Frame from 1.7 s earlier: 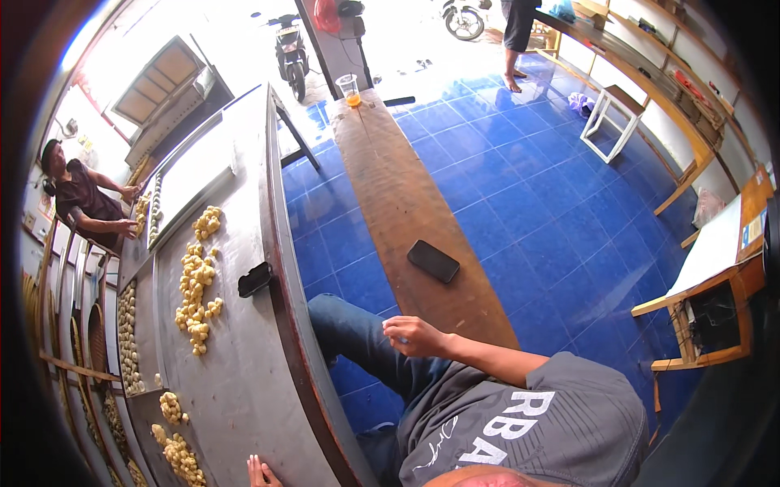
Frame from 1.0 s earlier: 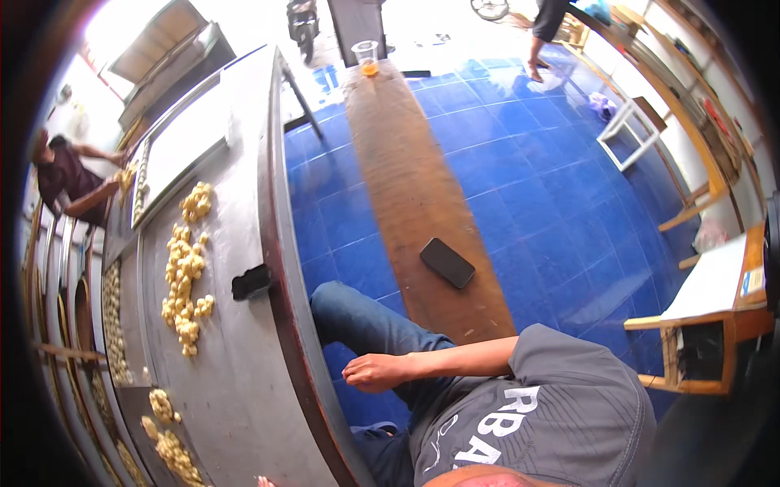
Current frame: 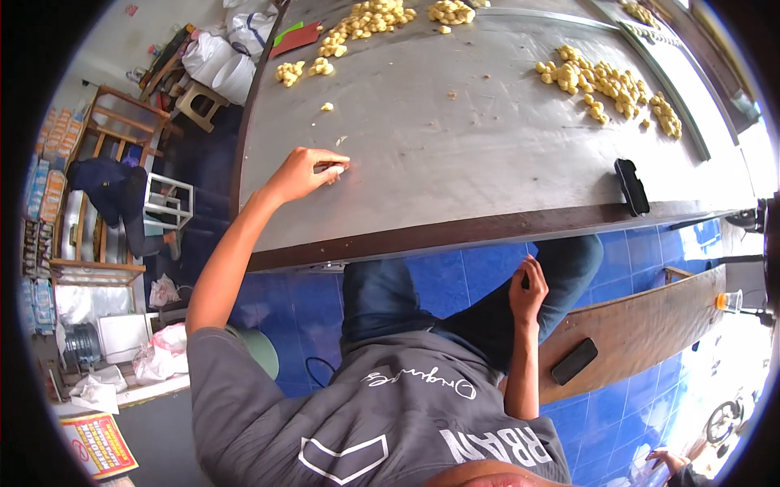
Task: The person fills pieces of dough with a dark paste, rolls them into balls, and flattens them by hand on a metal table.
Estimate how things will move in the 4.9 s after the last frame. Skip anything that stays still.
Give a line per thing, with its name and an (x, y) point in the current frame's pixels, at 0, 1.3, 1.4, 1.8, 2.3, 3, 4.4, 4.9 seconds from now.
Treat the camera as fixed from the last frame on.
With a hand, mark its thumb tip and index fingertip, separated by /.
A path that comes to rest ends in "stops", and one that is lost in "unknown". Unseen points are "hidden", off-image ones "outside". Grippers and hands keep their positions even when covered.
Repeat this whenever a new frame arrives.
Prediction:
lump of dark brown paste: (325, 168) (350, 162) (349, 163) (351, 167) (360, 180) (359, 169) hidden (321, 185)
left hand: (342, 175)/(347, 164) (347, 172)/(354, 154) (351, 172)/(356, 153) (346, 178)/(368, 157) (357, 185)/(366, 166) (357, 171)/(365, 153) (358, 197)/(368, 182) (324, 180)/(332, 169)

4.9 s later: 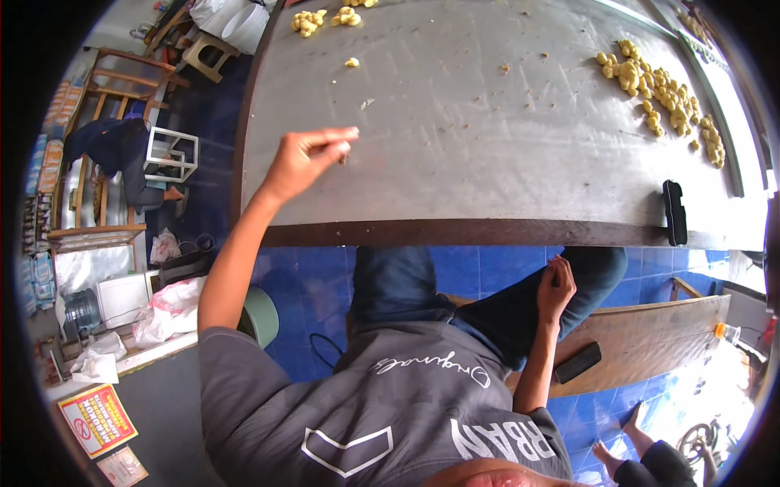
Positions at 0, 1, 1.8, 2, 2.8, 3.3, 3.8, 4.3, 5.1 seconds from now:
lump of dark brown paste: (340, 156) hidden hidden hidden (490, 79) (542, 56) (482, 67) (551, 92) (458, 95)
left hand: (344, 149)/(354, 137) (345, 152)/(352, 135) (380, 130)/(384, 115) (408, 120)/(413, 106) (504, 85)/(510, 79) (551, 65)/(554, 61) (494, 81)/(500, 76) (562, 100)/(561, 93) (471, 103)/(477, 100)

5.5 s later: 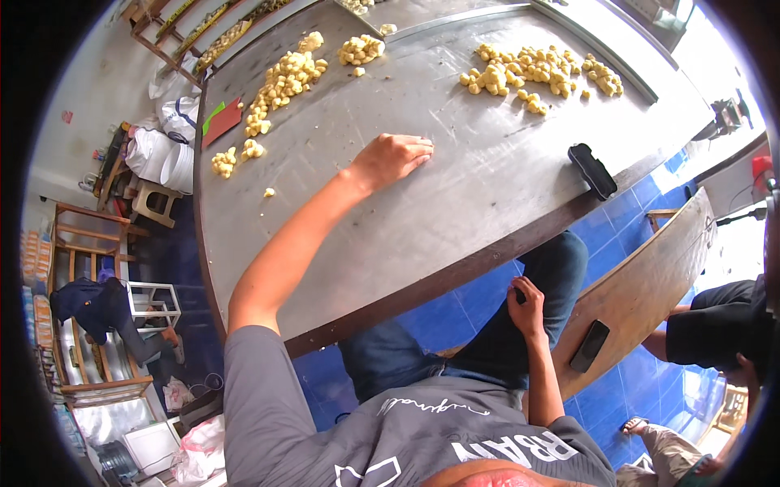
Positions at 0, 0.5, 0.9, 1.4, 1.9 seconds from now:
left hand: (425, 158)/(429, 151) (366, 182)/(371, 176) (373, 207)/(374, 196) (372, 178)/(372, 167) (359, 226)/(365, 214)

